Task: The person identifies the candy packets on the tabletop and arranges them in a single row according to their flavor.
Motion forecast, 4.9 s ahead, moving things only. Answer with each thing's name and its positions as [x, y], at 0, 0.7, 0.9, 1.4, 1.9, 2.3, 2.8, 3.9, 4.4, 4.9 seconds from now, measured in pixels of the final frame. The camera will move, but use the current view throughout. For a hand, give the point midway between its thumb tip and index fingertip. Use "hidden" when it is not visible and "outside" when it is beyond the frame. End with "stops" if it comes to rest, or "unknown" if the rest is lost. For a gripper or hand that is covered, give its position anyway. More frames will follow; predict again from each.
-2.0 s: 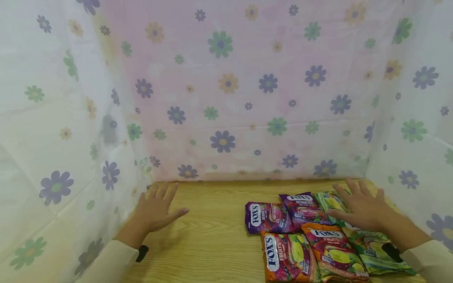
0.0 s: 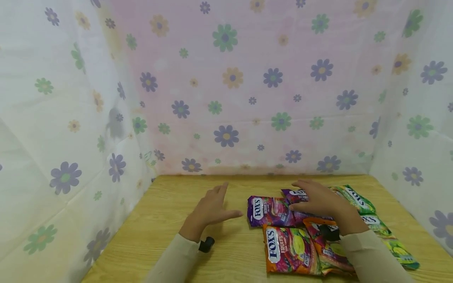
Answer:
purple Fox's Berries candy packet: [271, 212] [271, 212] [271, 212] [271, 211] [271, 211] [271, 211] [266, 209] [264, 208] [256, 207] [240, 200]
left hand: [230, 197] [243, 202] [244, 208] [249, 219] [252, 221] [252, 219] [243, 212] [249, 218] [238, 211] [224, 199]
right hand: [285, 195] [282, 199] [281, 201] [277, 203] [275, 208] [275, 210] [272, 209] [268, 202] [262, 200] [248, 197]

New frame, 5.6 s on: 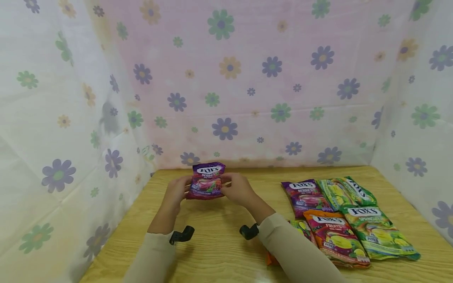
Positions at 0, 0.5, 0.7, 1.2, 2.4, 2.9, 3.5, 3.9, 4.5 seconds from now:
purple Fox's Berries candy packet: [207, 181] [191, 186] [188, 188] [188, 192] stops
left hand: [187, 176] [171, 178] [169, 181] [168, 186] [169, 189] [169, 183] [190, 172] [214, 168] [244, 172]
right hand: [215, 182] [197, 192] [193, 196] [192, 201] [193, 203] [194, 197] [210, 177] [230, 170] [275, 167]

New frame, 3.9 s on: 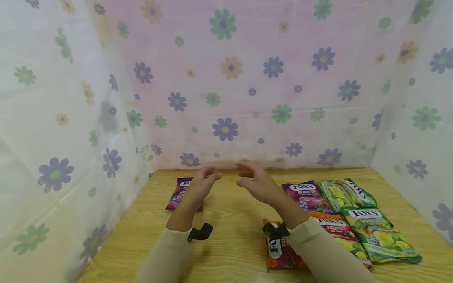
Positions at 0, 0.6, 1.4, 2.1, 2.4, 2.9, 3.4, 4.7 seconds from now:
purple Fox's Berries candy packet: [308, 199] [308, 199] [308, 199] [308, 199] [306, 200] [305, 200] [299, 199] [296, 199]
left hand: [214, 169] [244, 172] [276, 185] [287, 195] [290, 195] [292, 195] [284, 195] [275, 191]
right hand: [230, 171] [276, 168] [305, 172] [310, 185] [307, 188] [304, 192] [299, 190] [303, 187]

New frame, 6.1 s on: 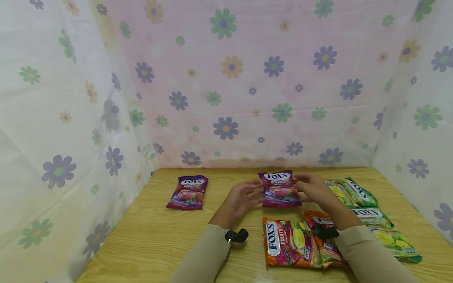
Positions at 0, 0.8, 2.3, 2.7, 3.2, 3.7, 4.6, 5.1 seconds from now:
purple Fox's Berries candy packet: [280, 189] [264, 185] [228, 179] [224, 182] [220, 186] [219, 192] stops
left hand: [253, 183] [237, 180] [202, 172] [199, 175] [198, 179] [200, 184] [200, 187] [198, 188]
right hand: [288, 180] [274, 176] [237, 173] [233, 178] [229, 184] [227, 187] [225, 193] [224, 194]

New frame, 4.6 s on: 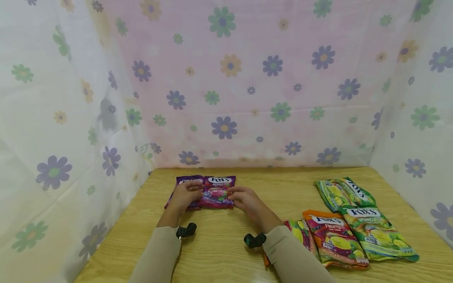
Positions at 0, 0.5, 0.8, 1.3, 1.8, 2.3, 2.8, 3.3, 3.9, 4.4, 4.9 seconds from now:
orange Fox's Fruits candy packet: [297, 237] [297, 237] [297, 237] [297, 237] [297, 237] [297, 237] [297, 237] [297, 237] [297, 237] [297, 237] [289, 252]
left hand: [198, 187] [197, 188] [197, 188] [196, 189] [197, 189] [196, 189] [197, 186] [215, 189] [247, 212] [255, 230] [259, 241]
right hand: [224, 193] [223, 194] [222, 195] [221, 196] [222, 196] [222, 194] [220, 191] [240, 189] [276, 197] [277, 208] [276, 223]

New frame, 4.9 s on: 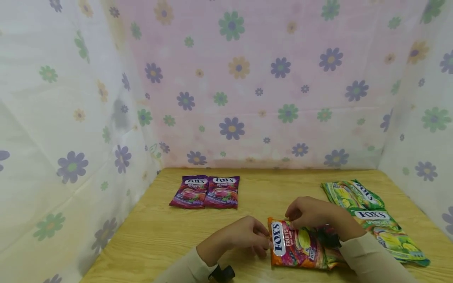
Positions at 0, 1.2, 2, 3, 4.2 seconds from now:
orange Fox's Fruits candy packet: [297, 244] [291, 236] [284, 222] [268, 195] [259, 182]
left hand: [266, 240] [264, 237] [262, 229] [250, 202] [236, 189]
right hand: [283, 223] [280, 214] [280, 201] [278, 182] [271, 183]

